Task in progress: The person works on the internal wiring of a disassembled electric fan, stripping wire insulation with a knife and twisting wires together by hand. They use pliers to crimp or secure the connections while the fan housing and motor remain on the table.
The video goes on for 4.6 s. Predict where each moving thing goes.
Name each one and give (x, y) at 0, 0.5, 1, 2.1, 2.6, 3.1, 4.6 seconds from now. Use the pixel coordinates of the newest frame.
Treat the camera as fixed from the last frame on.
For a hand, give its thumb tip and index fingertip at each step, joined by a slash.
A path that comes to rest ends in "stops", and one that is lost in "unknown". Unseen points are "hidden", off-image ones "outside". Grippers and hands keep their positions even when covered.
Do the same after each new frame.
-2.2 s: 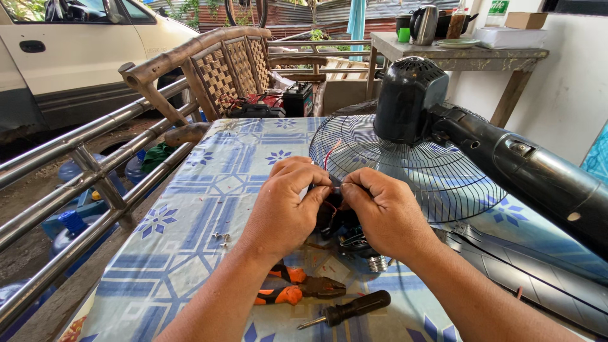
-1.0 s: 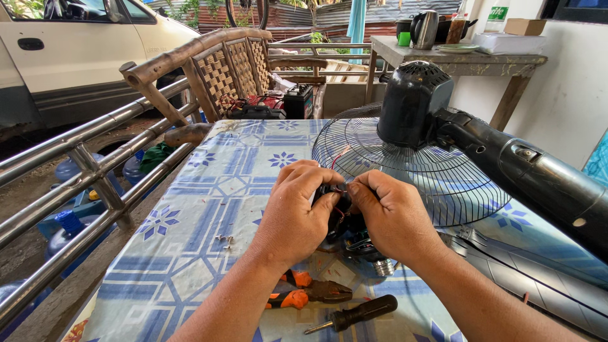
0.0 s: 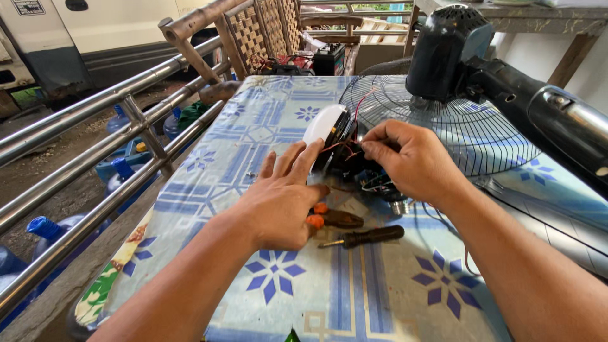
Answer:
orange and black pliers: (318, 216) (318, 214) (312, 195) (334, 160) (324, 151) (317, 147) (325, 152)
thin red wire: (352, 145) (357, 151) (361, 144) (371, 135) (368, 132) (368, 140) (373, 143)
left hand: (305, 225)/(320, 201) (305, 231)/(305, 215) (314, 207)/(309, 195) (336, 170)/(338, 172) (325, 172)/(337, 164) (290, 181)/(312, 152) (304, 175)/(321, 156)
right hand: (366, 146)/(367, 145) (368, 150)/(367, 148) (371, 143)/(369, 144) (385, 127)/(373, 135) (383, 128)/(377, 137) (384, 131)/(378, 140) (382, 135)/(378, 141)

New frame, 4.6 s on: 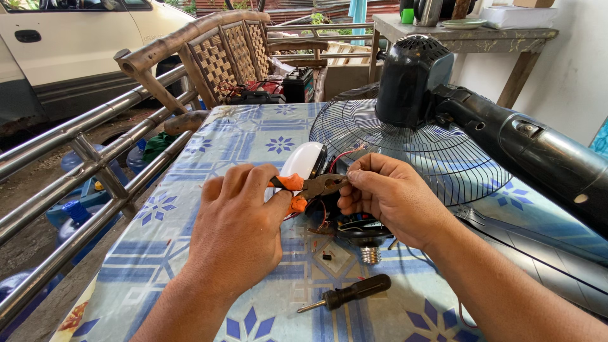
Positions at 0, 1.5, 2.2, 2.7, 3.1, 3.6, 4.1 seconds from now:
orange and black pliers: (293, 193) (291, 183) (295, 186) (291, 207) (287, 183) (296, 179) (293, 194)
left hand: (270, 221)/(288, 197) (254, 224)/(287, 192) (259, 222)/(287, 194) (264, 237)/(277, 227) (260, 217)/(282, 191) (269, 208)/(287, 182) (268, 223)/(284, 201)

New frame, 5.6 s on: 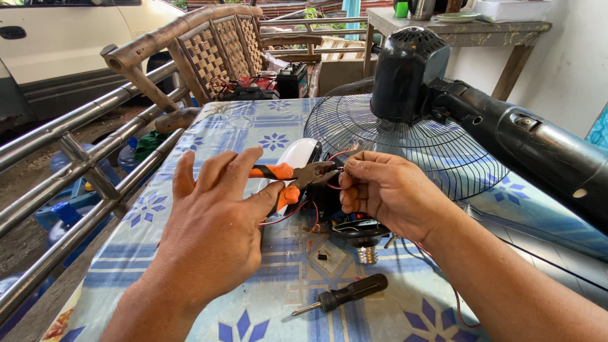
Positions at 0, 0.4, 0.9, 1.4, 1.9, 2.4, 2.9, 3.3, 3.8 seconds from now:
orange and black pliers: (285, 183) (292, 183) (291, 184) (290, 186) (287, 204) (278, 209) (287, 187) (285, 187) (281, 186)
left hand: (251, 225)/(277, 198) (254, 226)/(286, 185) (252, 223)/(283, 190) (257, 221)/(280, 197) (265, 233)/(267, 226) (260, 241)/(274, 229) (254, 233)/(280, 197) (254, 233)/(273, 194) (256, 224)/(269, 190)
right hand: (353, 161)/(349, 171) (352, 162)/(346, 172) (351, 162)/(346, 171) (350, 165)/(343, 173) (347, 163)/(344, 176) (350, 161)/(346, 176) (351, 162)/(345, 170) (351, 158)/(346, 171) (351, 158)/(335, 165)

